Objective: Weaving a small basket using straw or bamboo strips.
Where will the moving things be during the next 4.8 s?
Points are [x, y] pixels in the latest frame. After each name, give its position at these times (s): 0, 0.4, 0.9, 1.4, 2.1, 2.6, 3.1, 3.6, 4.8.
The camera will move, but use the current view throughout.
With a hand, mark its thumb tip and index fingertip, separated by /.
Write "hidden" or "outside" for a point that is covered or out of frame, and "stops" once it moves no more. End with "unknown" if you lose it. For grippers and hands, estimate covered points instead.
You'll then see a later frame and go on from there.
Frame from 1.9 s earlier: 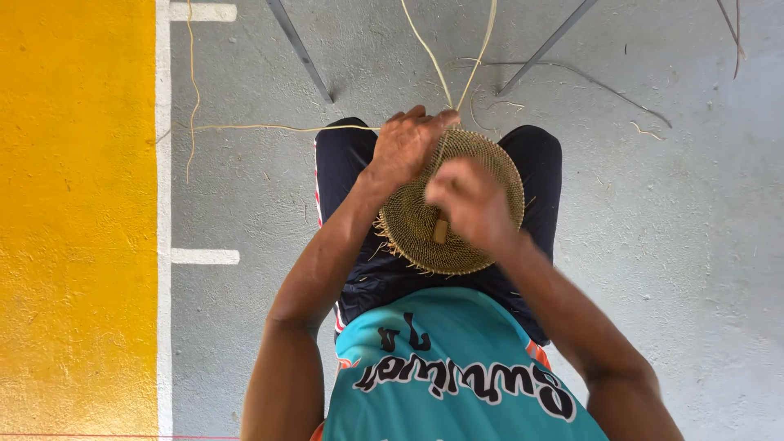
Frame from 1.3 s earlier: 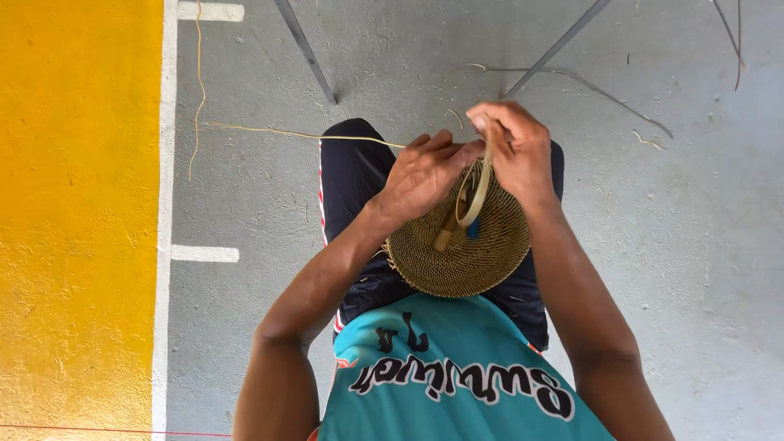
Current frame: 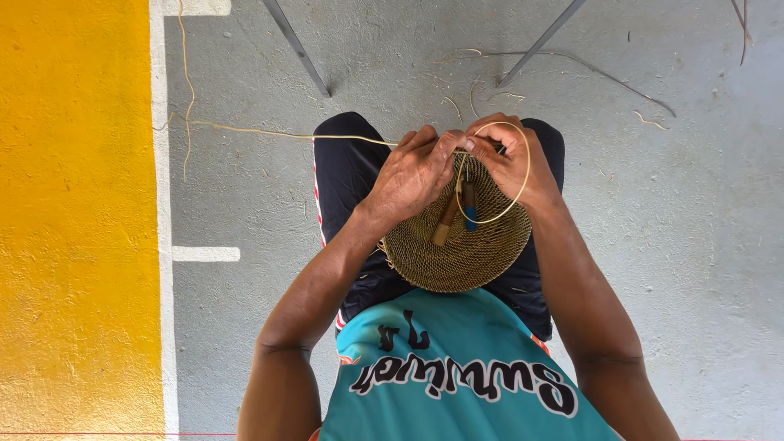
round woven basket: [457, 222] [456, 222] [456, 221] [455, 215] [456, 206] [458, 212] [459, 211] [454, 216] [453, 220]
pale flat weaving strip: [526, 181] [519, 184] [510, 178] [497, 88] [480, 248] [487, 218] [458, 156] [464, 17] [462, 40]
long thin core reed: [272, 132] [276, 140] [266, 143] [266, 137] [270, 135] [273, 138] [266, 129] [274, 113] [259, 208]
left hand: [451, 156]/[461, 132] [449, 154]/[458, 133] [450, 155]/[458, 137] [453, 146]/[452, 134] [450, 136]/[445, 134] [450, 137]/[461, 124] [456, 143]/[463, 130] [459, 148]/[469, 127] [465, 153]/[436, 146]
right hand: [463, 143]/[464, 142] [464, 144]/[463, 142] [460, 145]/[463, 142] [455, 179]/[453, 172] [429, 269]/[425, 259] [431, 253]/[434, 248] [440, 256]/[437, 243] [474, 152]/[486, 147] [476, 155]/[488, 157]

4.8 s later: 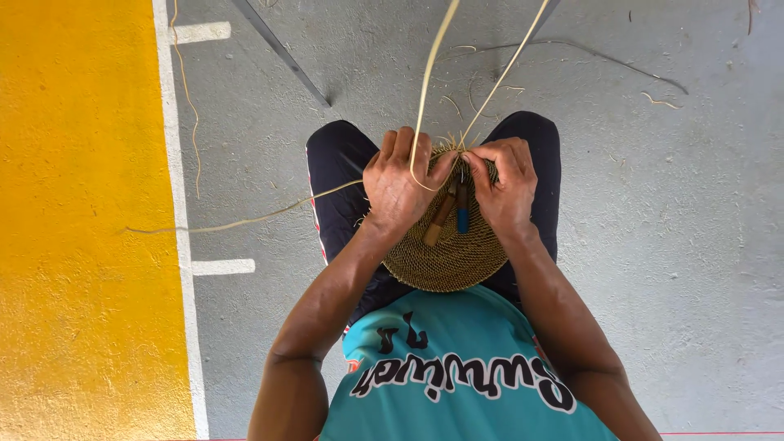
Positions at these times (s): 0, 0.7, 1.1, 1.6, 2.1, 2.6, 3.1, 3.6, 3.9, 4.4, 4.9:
round woven basket: [446, 219] [442, 212] [443, 211] [441, 210] [444, 207] [445, 200] [441, 222] stops
pale flat weaving strip: [439, 37] [401, 39] [447, 39] [442, 34] [446, 40] [433, 86] [433, 172] [512, 185] [515, 178] [518, 175] [511, 163]
long thin core reed: [251, 220] [280, 183] [212, 187] [255, 187] [212, 193] [247, 181] [199, 196] [244, 194] [227, 198] [263, 191] [223, 198]
left hand: [453, 151]/[422, 146] [426, 142]/[436, 129] [431, 143]/[439, 134] [427, 136]/[451, 121] [426, 137]/[445, 114] [422, 128]/[444, 109] [431, 157]/[455, 134] [435, 152]/[436, 139] stops
right hand: [465, 152]/[477, 153] [470, 148]/[477, 136] [462, 126]/[463, 126] [465, 123]/[470, 117] [443, 152]/[449, 149] [397, 259]/[400, 255] [449, 109]/[446, 94] [468, 123]/[474, 117] [463, 129]/[466, 125] [453, 140]/[455, 139] [449, 143]/[457, 144]

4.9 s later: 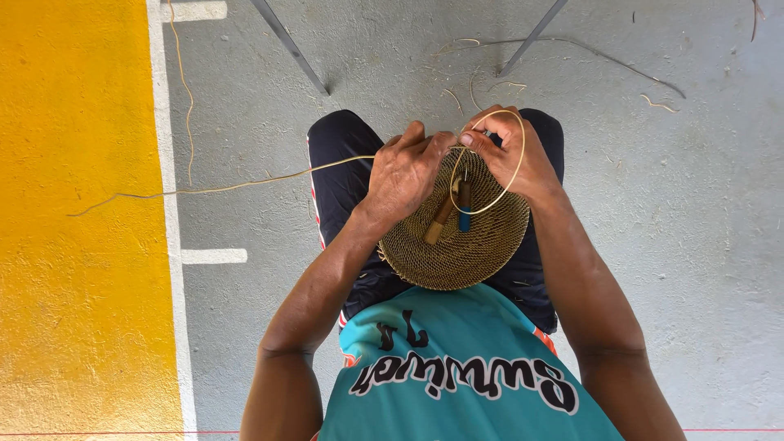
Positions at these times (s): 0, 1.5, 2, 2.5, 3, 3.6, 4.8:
pale flat weaving strip: [521, 159] [502, 106] [478, 102] [456, 162] [447, 183] [406, 242] [349, 96]
long thin core reed: [227, 187] [261, 172] [201, 189] [252, 173] [225, 186] [222, 189] [230, 201]
left hand: [444, 151]/[446, 139] [451, 140]/[444, 135] [438, 145]/[463, 124] [439, 137]/[459, 120] [436, 139]/[460, 120] [440, 136]/[457, 124] [443, 163]/[453, 146]
right hand: [459, 137]/[466, 138] [468, 154]/[477, 140] [466, 118]/[466, 115] [442, 208]/[432, 204] [416, 254]/[413, 250] [382, 358]/[392, 350] [472, 159]/[476, 154]

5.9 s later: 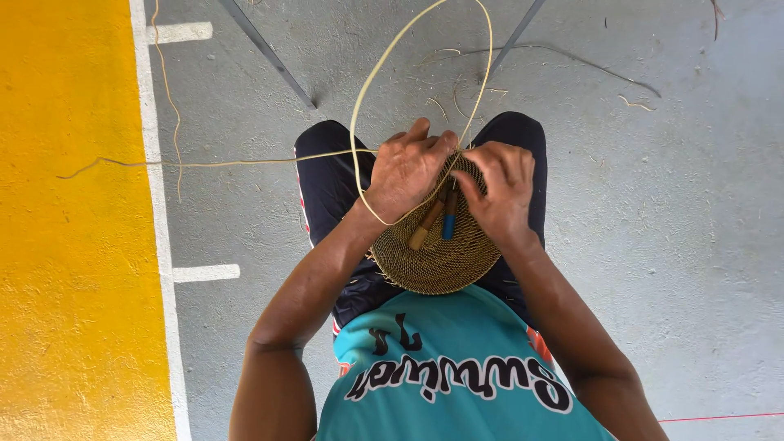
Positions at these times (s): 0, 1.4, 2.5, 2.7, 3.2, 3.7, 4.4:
round woven basket: [440, 224] [439, 214] [441, 211] [439, 210] [440, 209] [445, 206] [442, 230]
pale flat weaving strip: [392, 45] [425, 72] [438, 64] [430, 58] [442, 57] [420, 193] [494, 188]
long thin core reed: [220, 163] [177, 178] [186, 177] [203, 172] [189, 182] [215, 171] [217, 180]
left hand: [442, 153]/[445, 142] [432, 137]/[445, 119] [428, 131]/[445, 113] [429, 134]/[441, 111] [424, 130]/[434, 111] [427, 128]/[424, 125] [434, 163]/[448, 134]
right hand: [458, 165]/[470, 151] [446, 144]/[449, 139] [449, 137]/[456, 135] [445, 138]/[450, 135] [443, 163]/[450, 158] [383, 338]/[382, 329] [461, 134]/[465, 125]

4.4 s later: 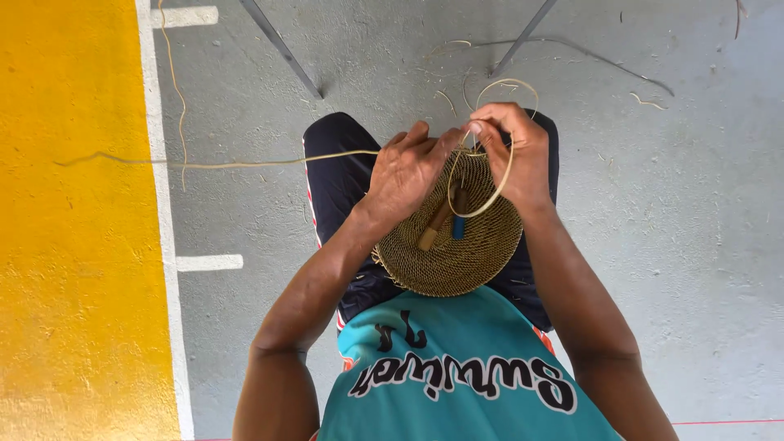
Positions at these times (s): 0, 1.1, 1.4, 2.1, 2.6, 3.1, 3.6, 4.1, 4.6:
pale flat weaving strip: [502, 184] [502, 183] [491, 181] [520, 140] [507, 131] [505, 124] [513, 123] [474, 103] [455, 83]
long thin core reed: [220, 165] [237, 175] [213, 178] [242, 167] [173, 226] [267, 173] [216, 195] [184, 166] [249, 178]
left hand: [442, 156]/[457, 127] [447, 156]/[451, 135] [448, 152]/[448, 138] [439, 166]/[423, 152] [441, 157]/[432, 148] [440, 152]/[442, 145] [435, 152]/[442, 142] [433, 147]/[459, 131] [432, 142]/[447, 127]
right hand: [471, 127]/[476, 118] [463, 141]/[468, 131] [465, 137]/[477, 106] [466, 161]/[482, 159] [471, 162]/[478, 154] [472, 148]/[471, 143] [468, 164]/[472, 151] [461, 120]/[465, 118] [446, 155]/[449, 149]

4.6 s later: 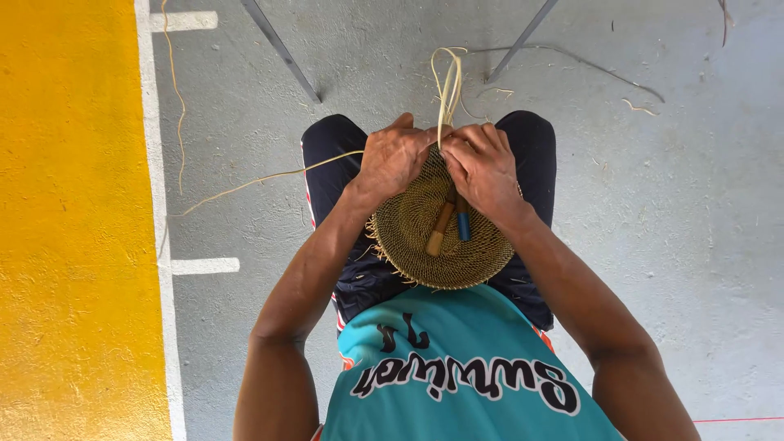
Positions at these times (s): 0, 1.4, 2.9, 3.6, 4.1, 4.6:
pale flat weaving strip: [450, 86] [426, 196] [460, 57] [437, 235] [476, 176] [479, 173]
long thin core reed: [251, 183] [195, 197] [214, 139] [208, 178] [204, 131] [217, 177]
right hand: [443, 156]/[446, 150] [394, 263]/[390, 252] [465, 138]/[471, 130] [428, 209]/[420, 203] [460, 123]/[461, 115] [459, 129]/[460, 124]

